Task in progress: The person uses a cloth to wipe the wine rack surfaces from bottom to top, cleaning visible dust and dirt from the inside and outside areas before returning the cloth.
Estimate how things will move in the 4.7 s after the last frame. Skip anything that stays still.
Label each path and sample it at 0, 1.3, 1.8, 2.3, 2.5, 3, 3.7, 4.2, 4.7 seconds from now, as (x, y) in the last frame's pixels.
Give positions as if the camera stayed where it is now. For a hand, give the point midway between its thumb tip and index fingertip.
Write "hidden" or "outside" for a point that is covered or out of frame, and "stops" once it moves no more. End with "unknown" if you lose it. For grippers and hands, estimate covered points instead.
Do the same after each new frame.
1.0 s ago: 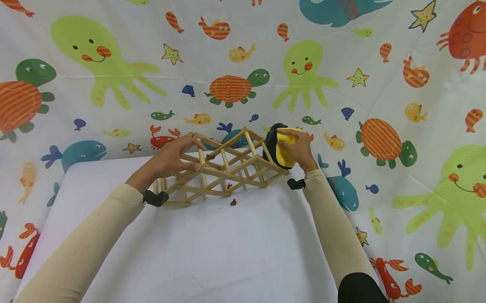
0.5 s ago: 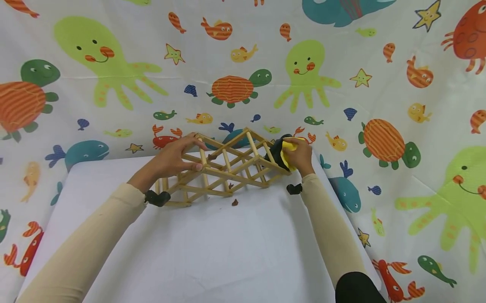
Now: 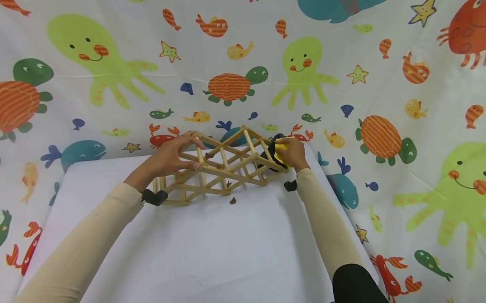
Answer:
yellow and dark green cloth: (277, 152) (255, 166) (255, 167) (257, 167) (272, 160) (274, 142) (259, 154) (243, 162) (242, 152)
right hand: (272, 145) (252, 162) (253, 159) (256, 161) (269, 153) (266, 130) (243, 156) (229, 158) unknown

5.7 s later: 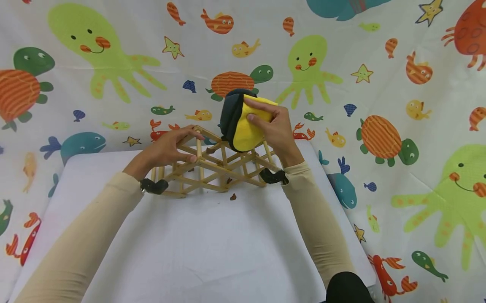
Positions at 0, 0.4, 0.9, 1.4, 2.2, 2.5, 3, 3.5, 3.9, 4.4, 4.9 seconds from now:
yellow and dark green cloth: (245, 121) (218, 142) (214, 144) (212, 146) (209, 169) (213, 155) (232, 135) (209, 157) (214, 173) (214, 155) (232, 134)
right hand: (241, 109) (212, 130) (206, 149) (202, 152) (198, 161) (204, 142) (225, 121) (201, 151) (202, 160) (207, 143) (229, 118)

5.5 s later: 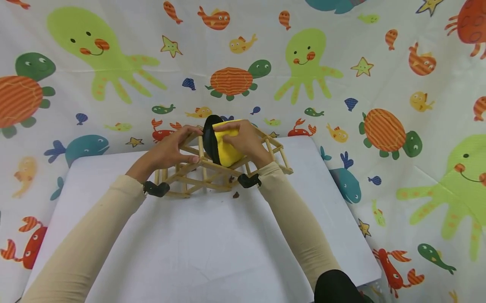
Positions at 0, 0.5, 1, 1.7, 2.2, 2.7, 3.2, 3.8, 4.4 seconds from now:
yellow and dark green cloth: (222, 141) (210, 157) (199, 165) (192, 159) (192, 161) (194, 167) (195, 166) (197, 166) (185, 123)
left hand: (196, 147) (196, 146) (188, 147) (150, 183) stops
right hand: (214, 132) (198, 155) (191, 156) (182, 144) (184, 147) (187, 154) unknown

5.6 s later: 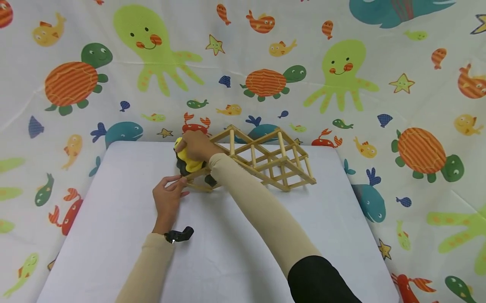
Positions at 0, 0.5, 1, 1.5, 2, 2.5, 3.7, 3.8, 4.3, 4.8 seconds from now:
yellow and dark green cloth: (188, 157) (183, 162) (207, 155) (239, 136) (223, 131) (206, 143) (189, 140) (203, 141) (216, 161) (196, 165)
right hand: (177, 154) (169, 157) (199, 148) (236, 123) (217, 120) (196, 131) (182, 127) (195, 126) (208, 154) (181, 172)

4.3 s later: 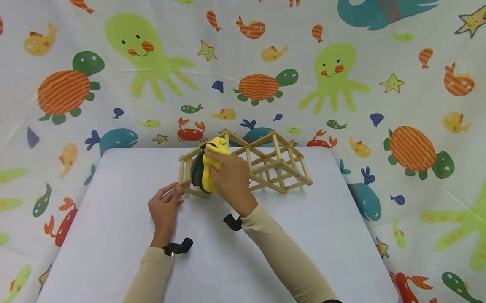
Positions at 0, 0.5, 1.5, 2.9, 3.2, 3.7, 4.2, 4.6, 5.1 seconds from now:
yellow and dark green cloth: (210, 165) (190, 169) (271, 124) (292, 129) (288, 142) (291, 139) (311, 157) (308, 149) (289, 157)
left hand: (173, 185) (172, 188) (194, 167) (230, 159) stops
right hand: (202, 158) (175, 176) (274, 111) (290, 122) (286, 136) (293, 134) (316, 150) (312, 139) (288, 158)

